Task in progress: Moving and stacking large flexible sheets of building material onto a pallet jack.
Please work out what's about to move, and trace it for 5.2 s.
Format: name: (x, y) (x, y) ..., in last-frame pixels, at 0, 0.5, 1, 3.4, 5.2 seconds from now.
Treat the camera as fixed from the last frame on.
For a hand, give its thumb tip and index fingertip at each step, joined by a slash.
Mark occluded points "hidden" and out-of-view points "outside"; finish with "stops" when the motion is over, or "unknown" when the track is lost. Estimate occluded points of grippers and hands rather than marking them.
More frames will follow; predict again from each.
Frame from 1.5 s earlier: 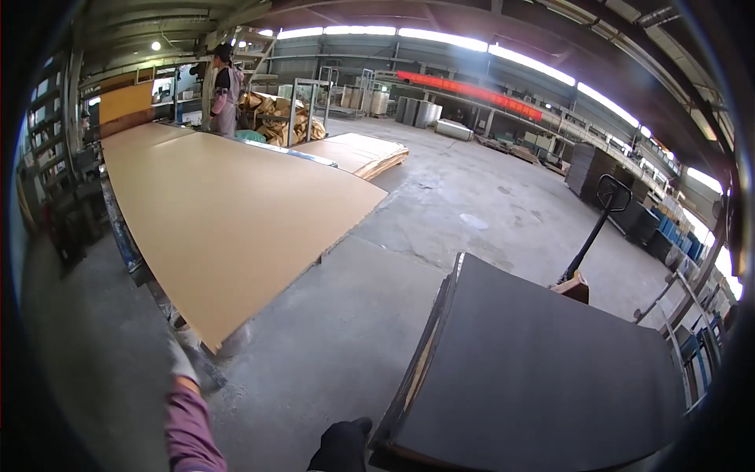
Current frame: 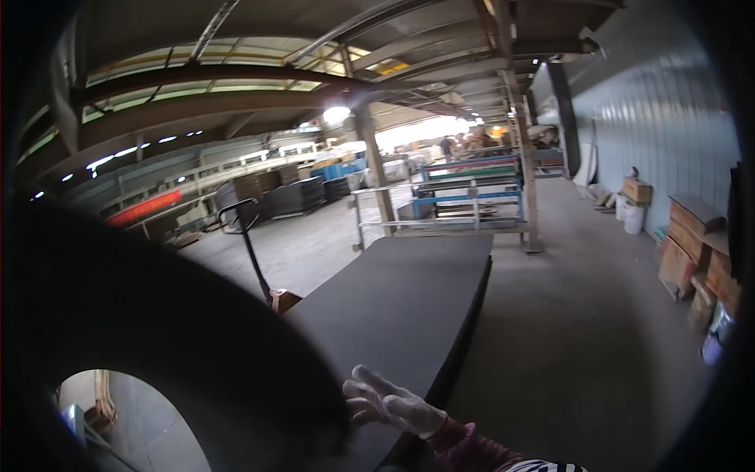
large black and tan flexible sheet: (195, 324) (367, 287) (321, 406) (322, 379) hidden
right hand: (386, 396)/(361, 386) (445, 429)/(451, 436) (454, 431)/(463, 437) (390, 450)/(406, 453) (456, 405)/(463, 413)

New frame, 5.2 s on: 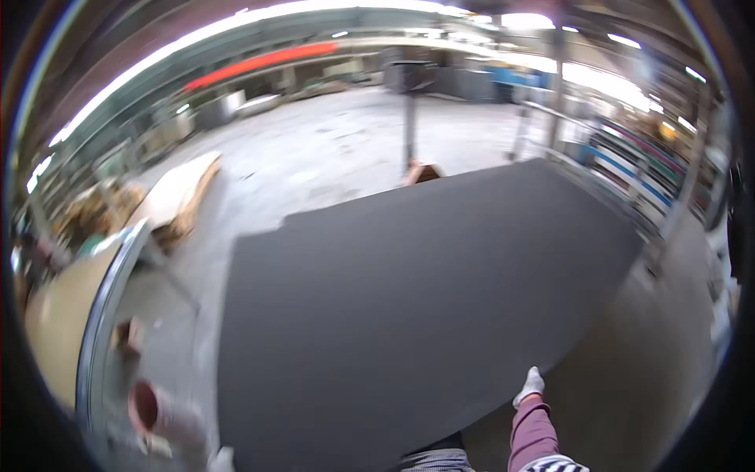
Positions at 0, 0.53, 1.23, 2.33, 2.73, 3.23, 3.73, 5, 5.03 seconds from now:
large black and tan flexible sheet: (413, 301) (434, 281) (454, 262) (454, 262) (454, 262) hidden hidden hidden hidden
large black and tan flexible sheet: (59, 324) (59, 324) (117, 290) (122, 333) (342, 95) (485, 234) (437, 292) (449, 261) (449, 261)
left hand: (224, 455)/(229, 452) (329, 395)/(328, 402) (112, 411)/(117, 407) (86, 388)/(84, 377) (440, 360)/(446, 332) unknown
right hand: (530, 366)/(525, 376) (479, 355)/(476, 363) (512, 370)/(514, 374) (435, 369)/(440, 377) (530, 306)/(518, 284) (487, 400)/(481, 413) (499, 400)/(498, 407) (526, 334)/(528, 336) (536, 339)/(538, 341)

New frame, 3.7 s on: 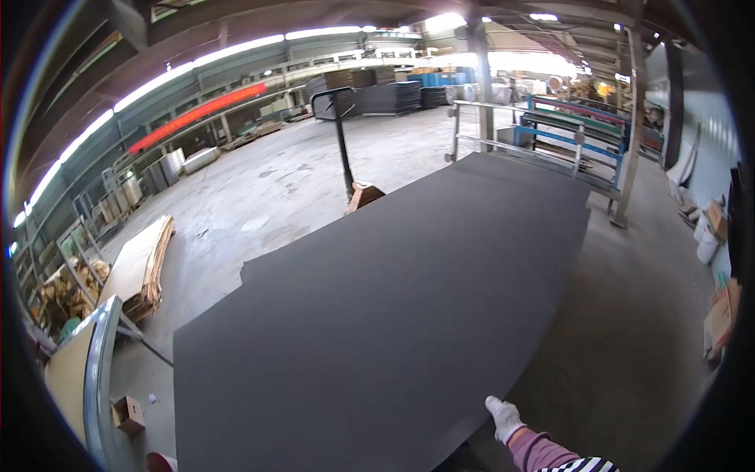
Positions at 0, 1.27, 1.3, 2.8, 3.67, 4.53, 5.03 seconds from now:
large black and tan flexible sheet: (395, 313) (405, 280) (405, 280) (405, 280) hidden hidden hidden
large black and tan flexible sheet: (67, 383) (67, 383) (67, 383) (135, 316) (425, 294) (380, 289) (326, 336)
left hand: outside (268, 467)/(278, 466) outside (168, 353)/(167, 351) outside (326, 427)/(324, 434) outside
right hand: (489, 395)/(492, 401) (498, 326)/(501, 328) (509, 328)/(512, 330) (425, 352)/(418, 346) (486, 403)/(488, 421) (456, 363)/(456, 367) (484, 363)/(488, 376)

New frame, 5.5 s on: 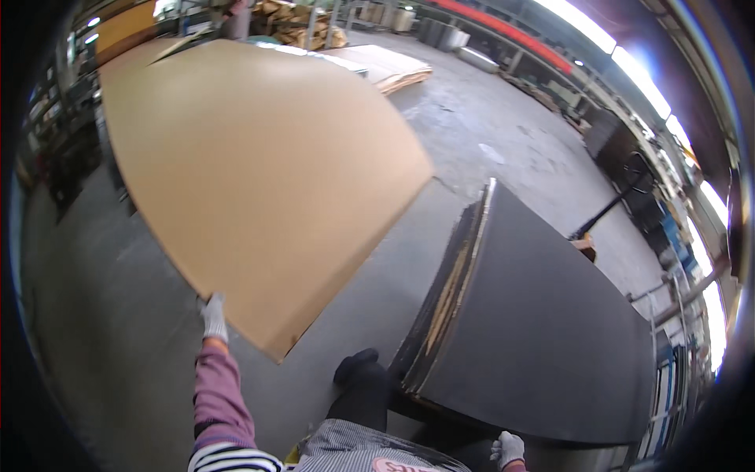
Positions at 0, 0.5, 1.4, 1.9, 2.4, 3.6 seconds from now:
large black and tan flexible sheet: (265, 171) (286, 173) (655, 270) (581, 345) (526, 339) (543, 315)
large black and tan flexible sheet: (132, 57) (132, 57) (132, 57) (132, 57) (132, 57) (259, 118)
left hand: (218, 291)/(213, 284) (186, 297)/(187, 295) (508, 412)/(525, 380) unknown
right hand: (507, 429)/(501, 439) (512, 422)/(506, 427) (617, 419)/(607, 414) (531, 452)/(513, 458) (534, 451)/(517, 452) (520, 451)/(515, 450)

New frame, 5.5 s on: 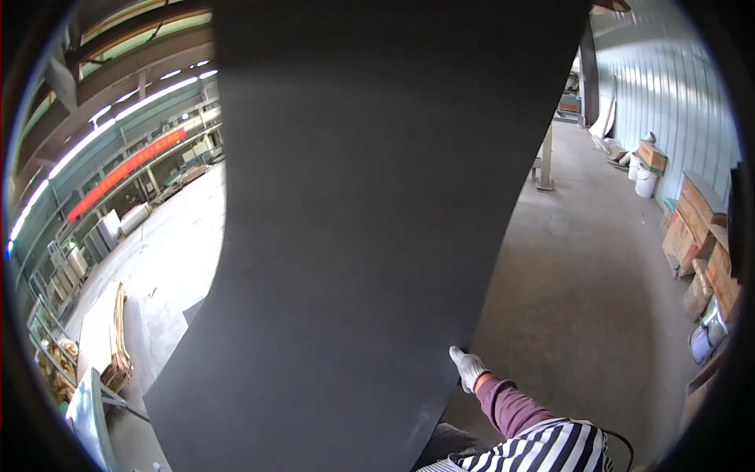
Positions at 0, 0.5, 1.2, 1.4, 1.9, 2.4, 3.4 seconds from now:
large black and tan flexible sheet: (354, 242) (330, 333) (331, 301) (326, 297) (337, 297) stops
large black and tan flexible sheet: hidden hidden hidden hidden hidden outside (135, 396)
right hand: (454, 344)/(457, 356) (456, 356)/(466, 366) (411, 345)/(416, 358) (382, 373)/(390, 377) (341, 413)/(347, 411) (345, 412)/(353, 410) outside/(226, 451)

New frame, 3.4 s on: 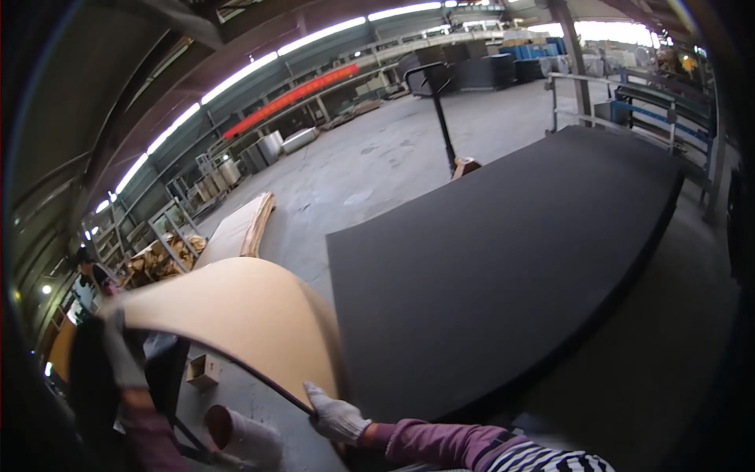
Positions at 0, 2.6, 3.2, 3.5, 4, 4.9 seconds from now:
large black and tan flexible sheet: (236, 313) (490, 258) (490, 258) (490, 258) (490, 258) hidden
large black and tan flexible sheet: hidden (198, 370) (196, 381) (196, 367) (284, 146) (475, 278)
left hand: (120, 307)/(128, 297) (204, 438)/(210, 439) (218, 460)/(226, 456) (190, 439)/(194, 433) (424, 217)/(428, 197) (244, 425)/(234, 420)
right hand: (314, 411)/(306, 383) (435, 386)/(448, 386) (321, 432)/(319, 407) (302, 449)/(293, 418) (314, 425)/(310, 415) (500, 390)/(493, 391)

